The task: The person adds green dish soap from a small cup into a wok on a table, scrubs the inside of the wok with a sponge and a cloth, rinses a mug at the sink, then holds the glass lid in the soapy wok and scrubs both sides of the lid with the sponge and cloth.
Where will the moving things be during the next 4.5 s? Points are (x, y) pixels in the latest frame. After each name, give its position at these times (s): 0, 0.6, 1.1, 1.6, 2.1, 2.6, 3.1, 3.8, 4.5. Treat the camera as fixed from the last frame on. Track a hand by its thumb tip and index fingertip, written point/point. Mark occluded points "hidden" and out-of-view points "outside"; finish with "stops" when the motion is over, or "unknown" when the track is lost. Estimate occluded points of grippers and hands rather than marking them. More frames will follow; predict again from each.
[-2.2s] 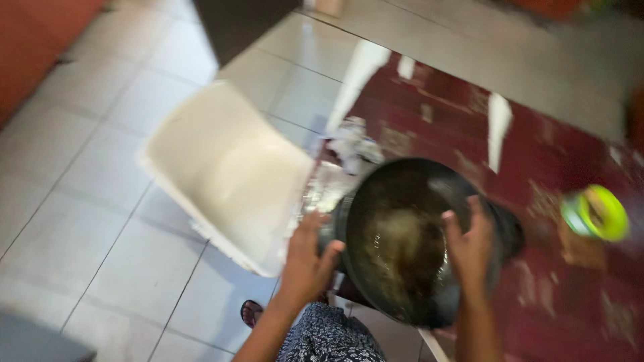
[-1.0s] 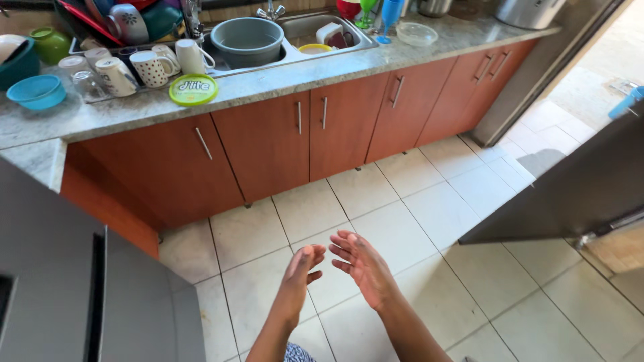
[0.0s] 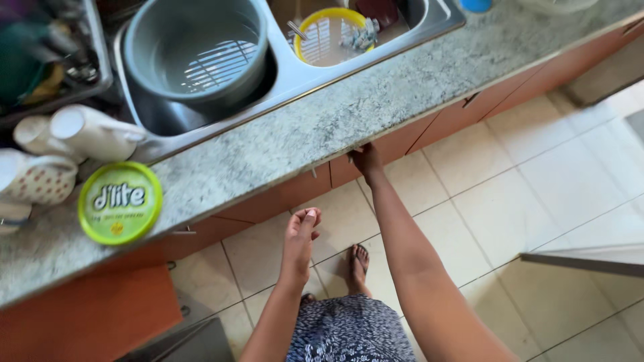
red-brown cabinet door: (370, 159) (435, 165) (477, 155) stops
white tub of green dish soap: hidden hidden hidden hidden hidden (475, 223) outside outside outside
round purple lid: hidden hidden hidden hidden hidden (502, 237) outside outside hidden
left hand: (313, 212)/(318, 212) (375, 209)/(376, 207) (378, 173)/(375, 165) (388, 125)/(381, 112) (399, 134)/(384, 112) (475, 270)/(485, 190) outside outside outside
right hand: (350, 150)/(357, 136) (450, 220)/(451, 209) (388, 190)/(381, 187) (383, 142)/(374, 140) (403, 168)/(389, 167) (514, 264)/(500, 252) outside outside unknown

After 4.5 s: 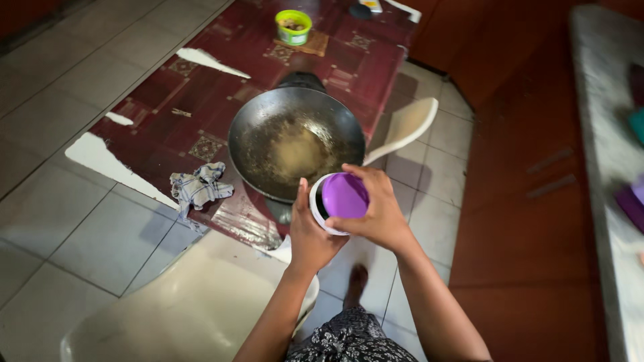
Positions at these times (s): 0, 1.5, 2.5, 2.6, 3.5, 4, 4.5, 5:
white tub of green dish soap: (326, 208) (299, 172) (268, 162) (283, 150) (300, 154) (294, 143) (216, 210) (249, 213)
round purple lid: (344, 197) (348, 109) stops
left hand: (350, 229)/(300, 185) (309, 187)/(258, 167) (288, 172)/(229, 173) (300, 165)/(246, 154) (300, 166)/(289, 154) (298, 157)/(273, 148) (245, 199)/(186, 242) (269, 212)/(221, 230)
right hand: (336, 220)/(352, 166) (325, 191)/(316, 191) (299, 113)/(285, 109) (302, 126)/(285, 125) (290, 139)/(278, 145) (303, 128)/(283, 129) (291, 137)/(280, 134) (314, 118)/(306, 119)

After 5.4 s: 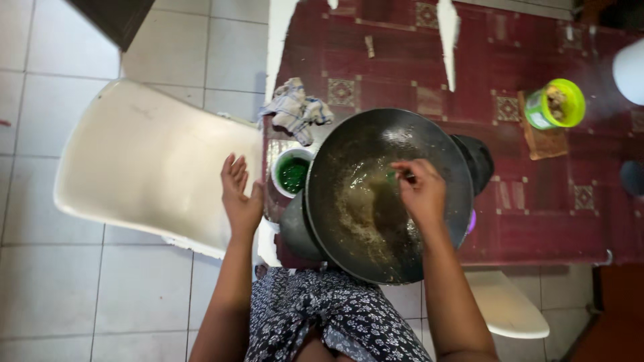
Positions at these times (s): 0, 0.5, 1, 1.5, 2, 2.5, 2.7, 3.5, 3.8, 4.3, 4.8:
left hand: (259, 182)/(233, 155) (290, 189)/(277, 168) (170, 251)/(173, 238) outside outside outside outside outside outside outside outside
right hand: (401, 185)/(396, 173) (378, 188)/(381, 173) (290, 135)/(288, 138) outside outside outside outside outside outside outside outside

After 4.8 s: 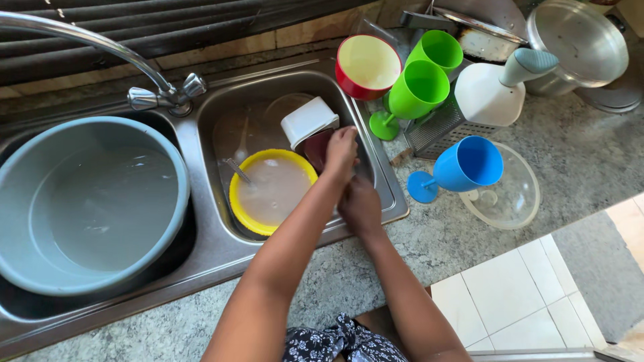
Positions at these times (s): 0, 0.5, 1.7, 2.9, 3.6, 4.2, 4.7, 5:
maroon mug: (318, 149) (323, 153) (337, 173) (270, 171) (238, 190) outside outside outside
small white and teal dishcloth: (281, 206) (275, 205) (268, 204) (265, 177) (238, 202) outside outside hidden
left hand: (352, 130)/(355, 135) (266, 176)/(273, 183) (277, 203)/(267, 203) (237, 172)/(229, 153) (183, 206)/(200, 191) outside outside outside
right hand: (344, 191)/(345, 190) (335, 147)/(340, 128) (335, 156)/(333, 153) (289, 187)/(310, 183) (270, 195)/(288, 178) outside unknown

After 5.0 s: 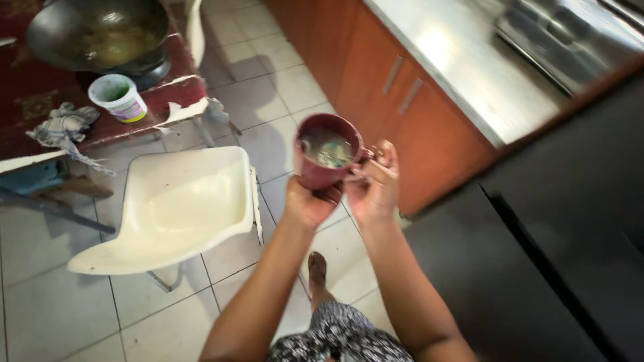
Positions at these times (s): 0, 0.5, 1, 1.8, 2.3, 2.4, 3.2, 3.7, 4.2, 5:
maroon mug: (327, 152) (170, 29) (127, 38) (105, 33) (102, 33) (103, 32) (84, 10) (46, 12) (49, 13) (24, 93)
small white and teal dishcloth: (332, 154) (171, 19) hidden hidden hidden hidden (111, 13) (114, 28) (113, 40) (95, 67)
left hand: (312, 161)/(329, 148) (167, 51)/(180, 35) (117, 54)/(120, 41) (84, 20)/(78, 18) (98, 46)/(94, 29) (101, 48)/(96, 28) (94, 15)/(86, 5) (67, 31)/(56, 22) (68, 31)/(56, 23) (43, 97)/(18, 106)
right hand: (359, 171)/(384, 163) (202, 32)/(215, 19) (148, 31)/(159, 21) (137, 56)/(146, 49) (133, 51)/(142, 52) (132, 47)/(143, 50) (131, 21)/(127, 21) (129, 35)/(125, 34) (141, 70)/(123, 64) (114, 77)/(109, 74)

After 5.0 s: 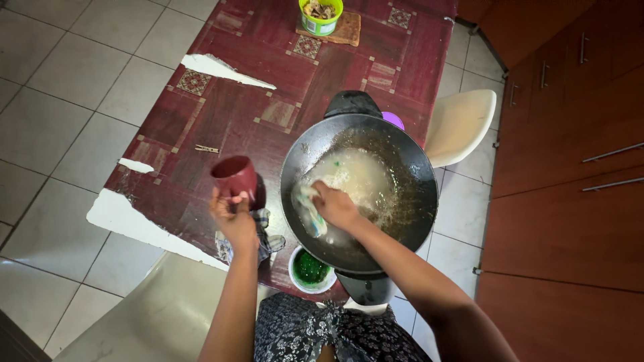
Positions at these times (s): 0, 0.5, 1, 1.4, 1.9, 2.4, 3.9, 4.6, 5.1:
maroon mug: (234, 179) (256, 187) stops
small white and teal dishcloth: (311, 209) (336, 134) (324, 144) (383, 154) (334, 215) (392, 234) (350, 240) (363, 121) (327, 129)
left hand: (246, 196)/(221, 188) (259, 211)/(252, 211) (309, 195)/(304, 178) (314, 193)/(309, 177) (315, 193)/(310, 178) (314, 192)/(310, 182) (308, 192)/(301, 179) (300, 196)/(298, 182) (298, 196)/(301, 180)
right hand: (318, 201)/(317, 189) (338, 134)/(344, 124) (327, 162)/(318, 156) (382, 171)/(374, 162) (316, 238)/(313, 214) (404, 248)/(385, 241) (365, 241)/(341, 232) (361, 128)/(365, 119) (326, 147)/(317, 141)

